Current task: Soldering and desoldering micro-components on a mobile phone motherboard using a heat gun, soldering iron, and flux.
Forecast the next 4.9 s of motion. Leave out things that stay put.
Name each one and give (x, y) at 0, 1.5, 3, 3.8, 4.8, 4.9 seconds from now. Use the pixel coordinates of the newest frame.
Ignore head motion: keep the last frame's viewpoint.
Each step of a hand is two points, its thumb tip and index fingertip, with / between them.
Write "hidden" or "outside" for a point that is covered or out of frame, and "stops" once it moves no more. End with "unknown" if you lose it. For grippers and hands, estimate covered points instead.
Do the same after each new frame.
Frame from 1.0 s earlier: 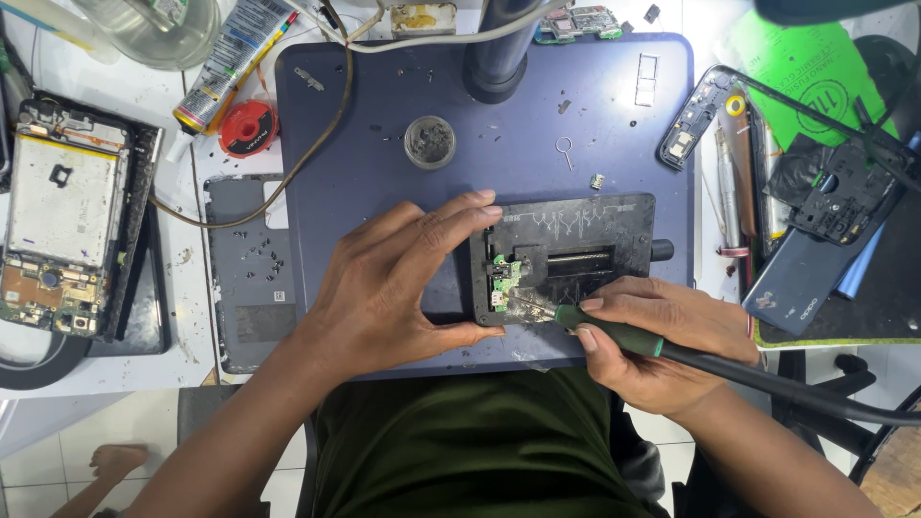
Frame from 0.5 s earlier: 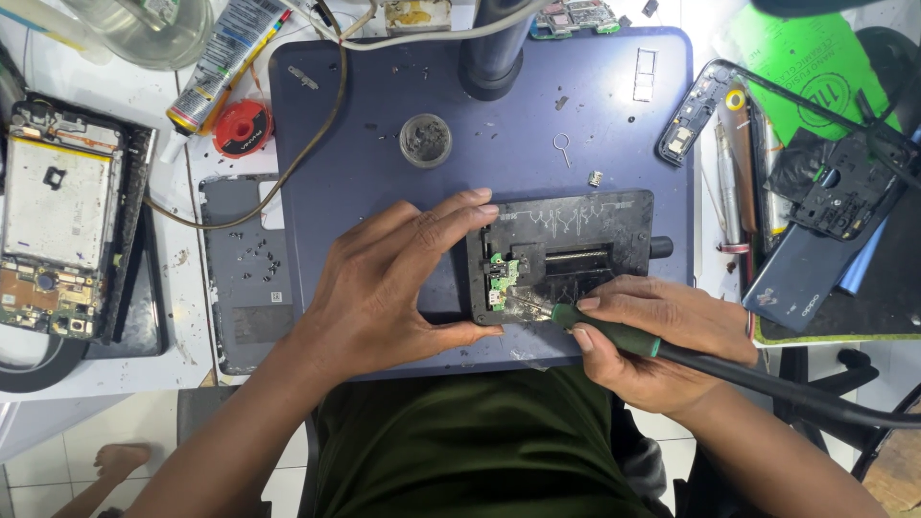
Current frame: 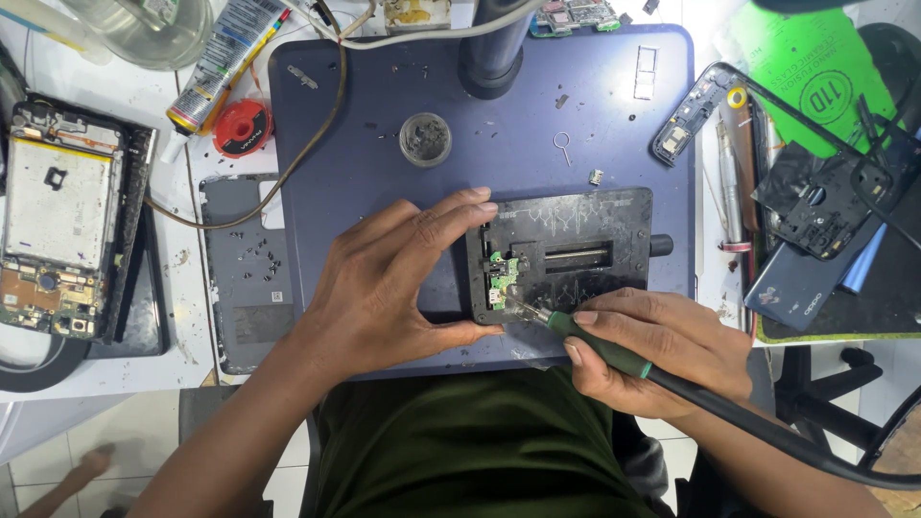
green-handled soldering iron: (604, 348) (607, 347) (599, 320) stops
black PCB holder with small green board: (558, 256) (560, 255) (550, 224) stops
left hand: (508, 324)/(484, 209) (510, 323)/(486, 212) (496, 308)/(469, 185) stops
right hand: (572, 341)/(587, 316) (574, 337)/(589, 316) (558, 308)/(574, 288) stops

